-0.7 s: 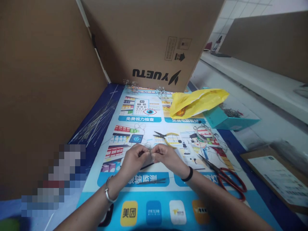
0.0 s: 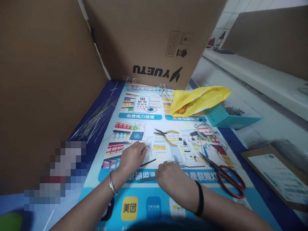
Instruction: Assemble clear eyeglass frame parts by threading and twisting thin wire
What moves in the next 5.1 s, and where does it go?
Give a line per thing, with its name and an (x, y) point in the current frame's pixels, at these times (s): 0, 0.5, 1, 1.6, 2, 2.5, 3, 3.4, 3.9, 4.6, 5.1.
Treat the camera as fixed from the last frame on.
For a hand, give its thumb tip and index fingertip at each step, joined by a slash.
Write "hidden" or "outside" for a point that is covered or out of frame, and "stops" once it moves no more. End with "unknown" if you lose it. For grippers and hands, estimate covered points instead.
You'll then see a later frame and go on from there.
left hand: (145, 149)/(146, 150) (146, 149)/(148, 150) (146, 161)/(152, 164) (136, 175)/(139, 187) (138, 164)/(145, 168) (143, 162)/(148, 165) (144, 155)/(149, 157) (150, 151)/(149, 153) (149, 152)/(149, 153) (148, 163)/(148, 165) (147, 172)/(148, 173)
right hand: (165, 175)/(163, 180) (166, 167)/(165, 170) (165, 160)/(164, 163) (169, 173)/(172, 177) (155, 165)/(158, 169) (156, 162)/(157, 164) (158, 154)/(156, 156) (153, 152)/(155, 152) (153, 151)/(155, 152) (159, 157)/(159, 154) (164, 176)/(165, 179)

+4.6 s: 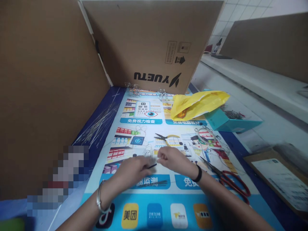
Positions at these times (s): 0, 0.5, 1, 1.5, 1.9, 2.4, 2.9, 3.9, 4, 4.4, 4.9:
left hand: (148, 169)/(149, 170) (147, 178)/(149, 179) (152, 182)/(153, 186) (148, 175)/(150, 180) (148, 171)/(151, 173) (148, 158)/(151, 159) (152, 157)/(149, 160) (145, 151)/(146, 151) (143, 149)/(144, 150) (148, 159)/(150, 161) (154, 185)/(157, 190)
right hand: (159, 162)/(160, 159) (165, 182)/(166, 185) (168, 178)/(171, 183) (162, 173)/(162, 176) (162, 167)/(162, 171) (156, 158)/(156, 161) (153, 157)/(155, 157) (164, 186)/(162, 193) (164, 185)/(163, 191) (165, 182)/(164, 184) (164, 179)/(168, 184)

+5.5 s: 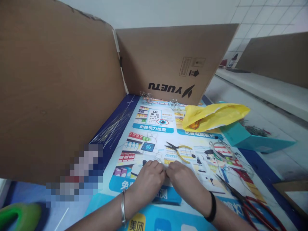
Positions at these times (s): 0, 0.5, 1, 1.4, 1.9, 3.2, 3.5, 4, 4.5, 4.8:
left hand: (161, 176)/(162, 179) (156, 175)/(159, 176) (159, 164)/(160, 167) (162, 164)/(161, 166) (155, 163)/(157, 162) (159, 175)/(161, 180) (157, 176)/(160, 179) (157, 166)/(161, 170) (161, 166)/(160, 169) (156, 163)/(157, 165)
right hand: (171, 171)/(170, 179) (169, 174)/(164, 176) (165, 169)/(166, 171) (163, 168)/(166, 169) (172, 177)/(173, 181) (169, 176)/(169, 180) (169, 177)/(168, 179) (167, 169)/(167, 172) (165, 169)/(166, 168) (171, 187)/(172, 191)

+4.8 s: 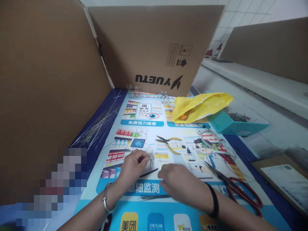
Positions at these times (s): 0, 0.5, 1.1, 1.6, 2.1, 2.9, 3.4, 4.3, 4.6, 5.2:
bunch of bent wire loops: (150, 160) (149, 160) (151, 158) (151, 158) (154, 160) (150, 158) (150, 156) (144, 161) (140, 161) (141, 159)
left hand: (147, 158)/(148, 161) (146, 158)/(148, 158) (151, 178)/(157, 184) (150, 175)/(154, 179) (148, 163)/(152, 166) (145, 159)/(150, 156) (146, 162)/(154, 156) (137, 158)/(141, 160) (134, 159)/(138, 154) (135, 160)/(143, 151)
right hand: (162, 180)/(164, 185) (164, 199)/(164, 204) (168, 180)/(166, 183) (163, 172)/(163, 177) (159, 163)/(157, 166) (160, 154)/(156, 153) (154, 166)/(148, 151) (152, 168)/(149, 166) (148, 173)/(144, 167) (147, 173)/(142, 170)

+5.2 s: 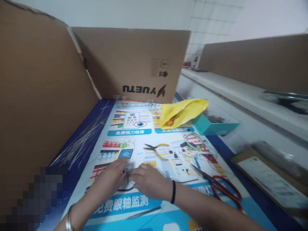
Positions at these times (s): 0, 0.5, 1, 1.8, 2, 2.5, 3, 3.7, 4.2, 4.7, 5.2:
yellow-handled pliers: (156, 149) (158, 148) (155, 151) (143, 168) (144, 165) (145, 165) (145, 165) (144, 165) (147, 163) (150, 160) (149, 160)
bunch of bent wire loops: (128, 171) (129, 171) (122, 172) (121, 172) (121, 170) (121, 168) (121, 169) (116, 171) (107, 185) stops
left hand: (123, 172)/(131, 162) (125, 171)/(131, 163) (122, 167)/(126, 164) (123, 165)/(122, 170) (123, 164)/(124, 164) (124, 163)/(125, 164) (123, 163)/(123, 166) (120, 163)/(123, 165) (118, 158)/(123, 156) (133, 167)/(138, 168) (121, 168)/(125, 169)
right hand: (134, 185)/(131, 182) (154, 160)/(154, 147) (157, 155)/(156, 152) (146, 174)/(143, 167) (147, 172)/(144, 165) (146, 171)/(144, 164) (146, 172)/(144, 165) (146, 172)/(144, 164) (149, 166)/(147, 163) (148, 164)/(149, 159) (148, 164)/(149, 160)

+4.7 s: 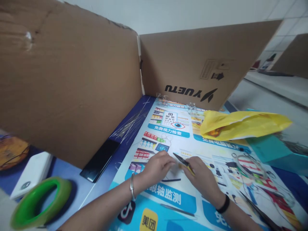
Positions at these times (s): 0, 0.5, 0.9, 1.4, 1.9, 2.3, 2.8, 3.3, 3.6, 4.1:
yellow-handled pliers: (185, 163) (183, 163) (183, 164) (192, 161) (211, 156) (227, 151) (235, 149) (243, 148) (247, 148) (256, 149)
long thin silver wire: hidden hidden hidden (160, 136) (198, 162) (201, 162) (206, 162) (206, 156) (209, 157) (207, 153)
left hand: (173, 163)/(177, 166) (160, 159)/(162, 161) (137, 143)/(136, 144) (157, 136)/(154, 139) (199, 164)/(194, 167) (193, 161)/(189, 166) (194, 167)/(187, 170) (192, 160)/(188, 166) (193, 162)/(189, 168) (186, 153)/(185, 158)
right hand: (184, 166)/(185, 162) (184, 167)/(184, 163) (184, 167)/(183, 163) (189, 162)/(188, 163) (205, 157)/(201, 158) (219, 151)/(218, 153) (227, 148)/(226, 149) (233, 146)/(233, 147) (236, 146)/(237, 147) (242, 145)/(245, 147)

